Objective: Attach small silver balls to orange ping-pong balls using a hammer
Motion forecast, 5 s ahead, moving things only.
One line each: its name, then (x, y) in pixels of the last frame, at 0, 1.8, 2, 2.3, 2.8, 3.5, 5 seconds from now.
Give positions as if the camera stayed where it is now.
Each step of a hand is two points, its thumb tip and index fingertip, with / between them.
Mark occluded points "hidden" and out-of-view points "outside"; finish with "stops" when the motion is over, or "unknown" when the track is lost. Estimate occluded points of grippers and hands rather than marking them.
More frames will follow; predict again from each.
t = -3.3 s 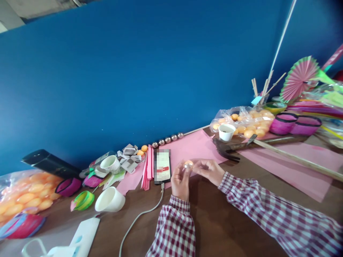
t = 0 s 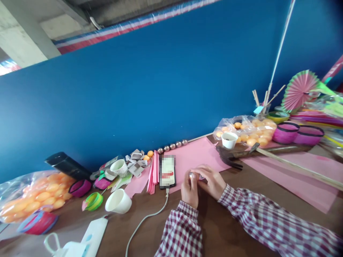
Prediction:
small hammer with light wooden handle: (297, 166) (299, 167) (287, 186) (250, 209) (232, 203) (229, 202) (225, 204)
left hand: (195, 175)/(195, 169) (194, 178)/(188, 170) stops
right hand: (198, 178)/(192, 171) (310, 176)/(302, 171) (289, 197)/(283, 196) (255, 219)/(244, 199) (241, 221)/(233, 203) (246, 226)/(235, 200) (246, 230)/(232, 199)

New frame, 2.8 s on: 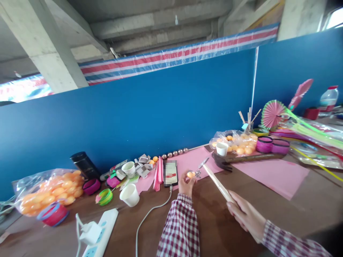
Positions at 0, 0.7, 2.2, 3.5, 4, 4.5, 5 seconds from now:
small hammer with light wooden handle: (221, 187) (219, 185) (216, 185) (212, 188) (212, 190) (213, 189) (218, 174)
right hand: (227, 200)/(223, 191) (231, 202)/(224, 189) (230, 203)/(221, 185) (228, 205)/(220, 187) (229, 206)/(219, 188) (230, 204)/(221, 187) (232, 188)/(224, 175)

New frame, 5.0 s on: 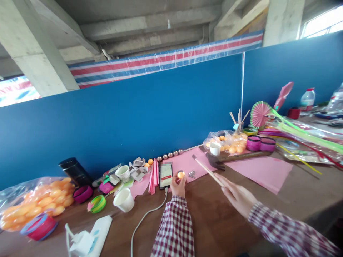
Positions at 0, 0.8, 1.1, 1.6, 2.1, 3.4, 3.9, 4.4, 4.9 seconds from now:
orange ping-pong ball: (181, 175) (183, 175) (183, 174) (185, 176) (188, 183) (192, 192) stops
small hammer with light wooden handle: (211, 174) (217, 172) (223, 175) stops
left hand: (185, 175)/(179, 171) (186, 175)/(181, 172) (187, 175)/(182, 172) (191, 177)/(185, 171) (193, 185)/(186, 178) (197, 194)/(190, 185) stops
right hand: (225, 187)/(217, 174) (225, 176)/(222, 168) (211, 182)/(207, 176) (208, 184)/(208, 185) (210, 185)/(210, 187) (209, 186)/(207, 187) stops

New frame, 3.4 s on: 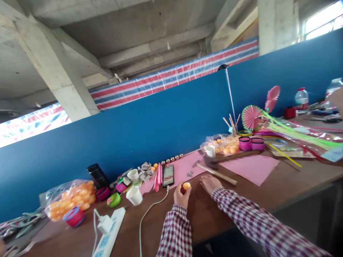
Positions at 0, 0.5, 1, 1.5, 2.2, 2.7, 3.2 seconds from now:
orange ping-pong ball: (186, 186) (187, 186) (187, 186) (187, 187) (187, 187) (185, 181) (184, 176)
left hand: (190, 187)/(186, 181) (191, 188)/(186, 181) (191, 188)/(186, 181) (191, 188)/(186, 181) (191, 188)/(187, 181) (188, 184)/(184, 177) (187, 180)/(184, 173)
right hand: (201, 182)/(201, 183) (201, 182)/(201, 182) (201, 181)/(200, 183) (201, 182)/(200, 183) (201, 182)/(200, 183) (191, 181)/(189, 174) (186, 176)/(183, 172)

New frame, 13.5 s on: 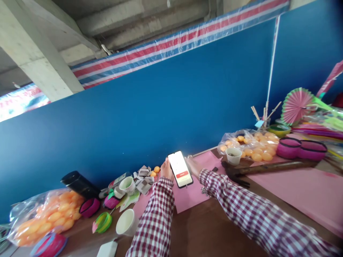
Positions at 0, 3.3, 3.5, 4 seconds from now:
black smartphone: (180, 169) (181, 155) stops
left hand: (169, 157)/(174, 158) (171, 152)/(177, 152) (171, 152)/(177, 152) (170, 154)/(172, 154)
right hand: (189, 158)/(185, 158) (184, 148)/(181, 152) (184, 148)/(181, 152) (186, 148)/(187, 149)

